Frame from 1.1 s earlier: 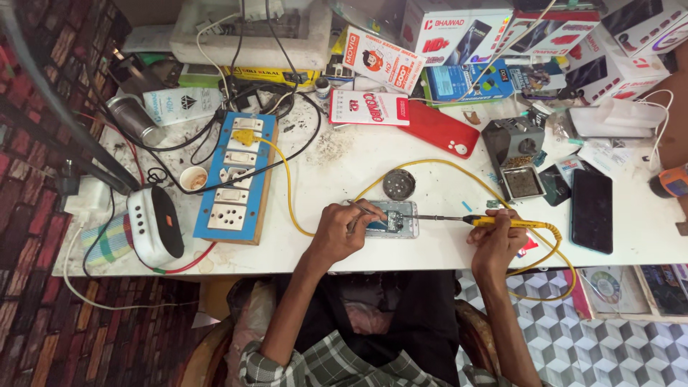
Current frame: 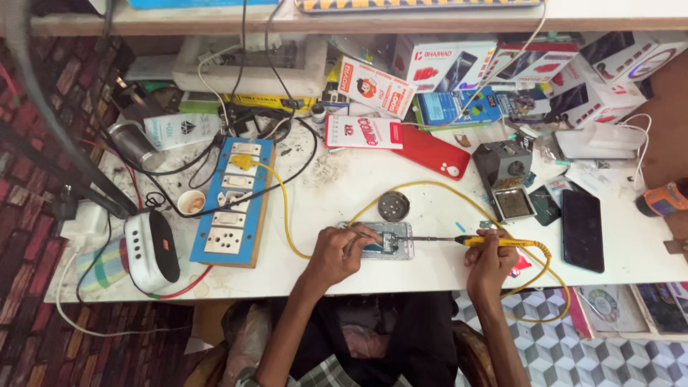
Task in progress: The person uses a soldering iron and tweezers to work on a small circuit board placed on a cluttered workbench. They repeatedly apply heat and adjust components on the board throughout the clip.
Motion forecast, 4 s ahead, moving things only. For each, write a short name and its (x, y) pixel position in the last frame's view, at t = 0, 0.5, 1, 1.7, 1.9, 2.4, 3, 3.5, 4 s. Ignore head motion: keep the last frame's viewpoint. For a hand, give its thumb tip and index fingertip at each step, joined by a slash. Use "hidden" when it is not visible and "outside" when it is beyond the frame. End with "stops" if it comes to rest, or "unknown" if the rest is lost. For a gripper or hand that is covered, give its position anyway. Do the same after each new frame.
left hand: (365, 238)/(354, 251) (363, 238)/(371, 245) (363, 237)/(370, 242) (367, 239)/(360, 250) (368, 239)/(363, 247) (362, 233)/(368, 230) (366, 238)/(355, 252) stops

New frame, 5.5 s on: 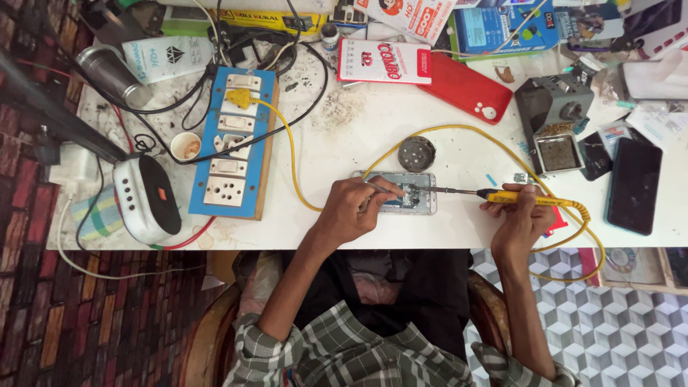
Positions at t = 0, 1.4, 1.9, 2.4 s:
yellow soldering iron: (495, 196) (504, 194) (511, 196) (515, 196)
left hand: (387, 193)/(386, 202) (385, 196)/(374, 209) (391, 198)/(378, 210) (391, 197)/(372, 213)
right hand: (532, 185)/(505, 189) (546, 190)/(517, 191) (536, 186)/(523, 196) (538, 190)/(531, 196)

